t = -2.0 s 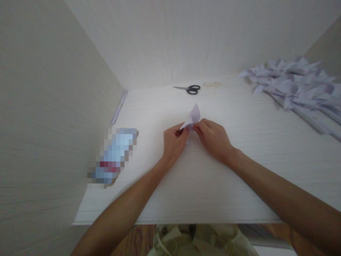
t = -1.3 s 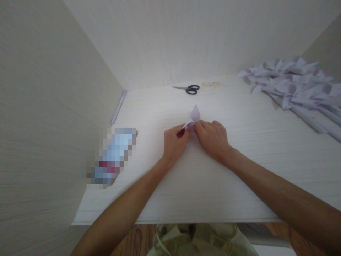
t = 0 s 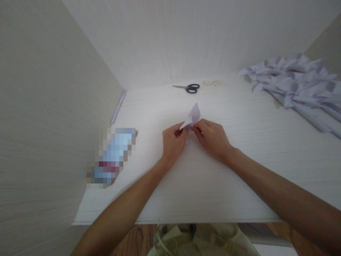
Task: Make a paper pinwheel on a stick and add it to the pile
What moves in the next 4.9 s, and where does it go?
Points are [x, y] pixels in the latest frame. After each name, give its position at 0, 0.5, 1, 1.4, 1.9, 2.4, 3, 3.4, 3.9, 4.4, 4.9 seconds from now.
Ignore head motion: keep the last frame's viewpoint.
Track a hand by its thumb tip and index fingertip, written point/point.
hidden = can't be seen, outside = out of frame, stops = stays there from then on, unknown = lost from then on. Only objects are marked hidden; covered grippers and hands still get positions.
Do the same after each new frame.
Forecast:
white paper pinwheel head: [191, 122] [192, 121] [192, 122] [194, 119] [193, 120] [195, 121] [195, 127] [195, 127] [195, 127] [194, 129] [190, 127]
left hand: [189, 126]/[194, 123] [189, 128]/[194, 121] [192, 127]/[196, 129] [191, 125]/[195, 119] [193, 126]/[193, 121] [188, 123]/[198, 124] [193, 132]/[200, 131] [192, 133]/[199, 133] [192, 130]/[198, 130] [190, 133]/[197, 134] [188, 131]/[195, 130]
right hand: [193, 128]/[194, 131] [193, 128]/[195, 131] [193, 127]/[195, 131] [197, 123]/[196, 129] [196, 125]/[196, 131] [200, 119]/[204, 130] [199, 122]/[207, 133] [196, 124]/[205, 135] [200, 121]/[203, 130] [196, 127]/[199, 134] [198, 127]/[196, 125]

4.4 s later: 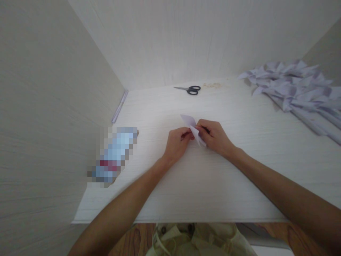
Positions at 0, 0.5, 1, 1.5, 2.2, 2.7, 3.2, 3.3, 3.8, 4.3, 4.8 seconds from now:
white paper pinwheel head: [194, 130] [191, 128] [192, 127] [194, 129] [192, 127] [192, 127] [186, 122] [186, 122] [183, 120] [177, 121] [178, 119]
left hand: [191, 134]/[197, 136] [189, 131]/[196, 131] [189, 133]/[194, 136] [190, 132]/[194, 139] [188, 132]/[195, 133] [189, 132]/[196, 132] [185, 129]/[189, 129] [184, 128]/[187, 127] [182, 127]/[184, 130] [182, 123]/[178, 131] [181, 123]/[176, 131]
right hand: [196, 128]/[200, 135] [199, 128]/[197, 126] [197, 128]/[197, 130] [198, 130]/[198, 132] [194, 137]/[195, 128] [196, 133]/[196, 129] [208, 117]/[207, 112] [208, 116]/[208, 112] [208, 117]/[208, 114] stops

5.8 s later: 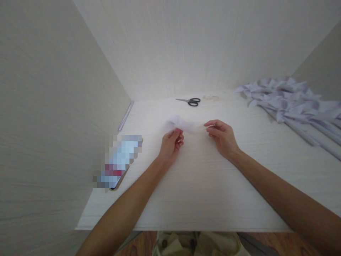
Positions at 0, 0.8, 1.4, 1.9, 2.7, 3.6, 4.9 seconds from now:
white paper pinwheel head: [181, 124] [184, 128] [178, 128] [188, 131] [190, 136] [194, 137] [204, 138]
left hand: [182, 131]/[179, 135] [190, 137]/[184, 138] [183, 132]/[178, 140] [189, 136]/[186, 136] [190, 140]/[185, 141] [193, 134]/[188, 148] [132, 113]/[135, 114]
right hand: [206, 129]/[206, 126] [206, 130]/[206, 126] [212, 122]/[210, 125] [221, 116]/[199, 123] [219, 116]/[199, 121] [201, 138]/[196, 138] [204, 140]/[201, 135]

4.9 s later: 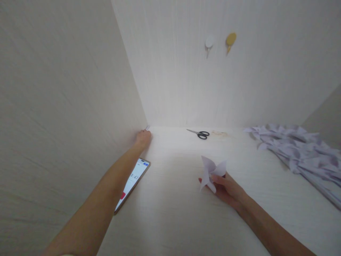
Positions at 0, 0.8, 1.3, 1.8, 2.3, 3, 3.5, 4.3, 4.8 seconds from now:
white paper pinwheel head: [212, 174] [224, 166] [225, 163] [220, 164] [218, 163] [215, 163] [214, 163] stops
rolled white paper stick: [145, 134] [167, 142] [198, 209] [194, 206] [194, 209] [193, 210] [193, 209] [192, 211] [192, 213]
left hand: [147, 136]/[149, 136] [171, 128]/[175, 130] [204, 170]/[211, 168] [203, 172]/[208, 162] [206, 174]/[212, 165] [207, 174]/[213, 165] [207, 174]/[212, 164] [209, 176]/[215, 172] [208, 176]/[215, 178]
right hand: [211, 177]/[208, 170] [226, 169]/[222, 166] [226, 167]/[222, 166] [221, 165]/[219, 166] [219, 165]/[217, 167] [216, 165]/[215, 166] [215, 164]/[206, 162] [215, 166]/[205, 166] [215, 166]/[205, 166]

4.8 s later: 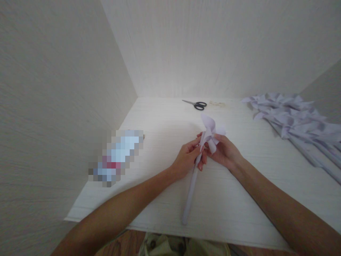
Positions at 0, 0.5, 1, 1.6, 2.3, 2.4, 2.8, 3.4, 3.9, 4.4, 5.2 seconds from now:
white paper pinwheel head: [210, 134] [210, 135] [210, 135] [210, 135] [210, 136] [209, 136] [210, 135] [210, 135] [208, 136] [182, 118] [185, 108]
rolled white paper stick: [194, 178] [194, 179] [192, 179] [191, 179] [191, 179] [190, 179] [190, 179] [189, 178] [192, 178] [188, 156] [193, 144]
left hand: [205, 145]/[211, 147] [206, 146]/[211, 148] [206, 145]/[212, 147] [206, 146]/[208, 152] [206, 146]/[207, 153] [206, 147]/[207, 153] [205, 146]/[208, 152] [205, 146]/[209, 150] [205, 147]/[207, 148] [186, 128]/[183, 130] [198, 137]/[196, 135]
right hand: [212, 135]/[202, 135] [211, 136]/[204, 136] [212, 137]/[205, 136] [211, 138]/[205, 137] [212, 138]/[207, 138] [211, 138]/[206, 138] [212, 138]/[205, 137] [212, 138]/[205, 137] [213, 136]/[203, 138] [197, 145]/[203, 144] [192, 152]/[200, 155]

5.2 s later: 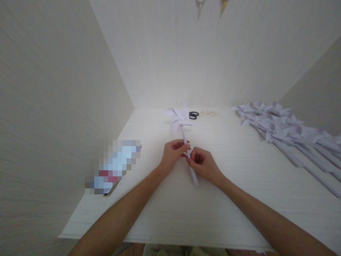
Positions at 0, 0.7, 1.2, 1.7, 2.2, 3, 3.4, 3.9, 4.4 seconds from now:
white paper pinwheel head: [178, 118] [180, 119] [179, 118] [174, 120] [173, 118] [233, 90] [248, 123] [249, 129] [249, 131]
rolled white paper stick: [188, 151] [188, 152] [187, 152] [185, 149] [184, 149] [265, 127] [280, 154] [280, 156] [279, 161]
left hand: [191, 145]/[190, 143] [192, 147]/[187, 151] [190, 146]/[185, 151] [189, 142]/[185, 146] [187, 141]/[183, 146] [184, 140]/[183, 145] stops
right hand: [187, 159]/[194, 162] [188, 160]/[195, 163] [187, 160]/[194, 162] [189, 161]/[195, 164] [185, 156]/[192, 159] [265, 133]/[263, 136] [285, 161]/[282, 164] [281, 161]/[281, 163] [235, 157]/[233, 157]

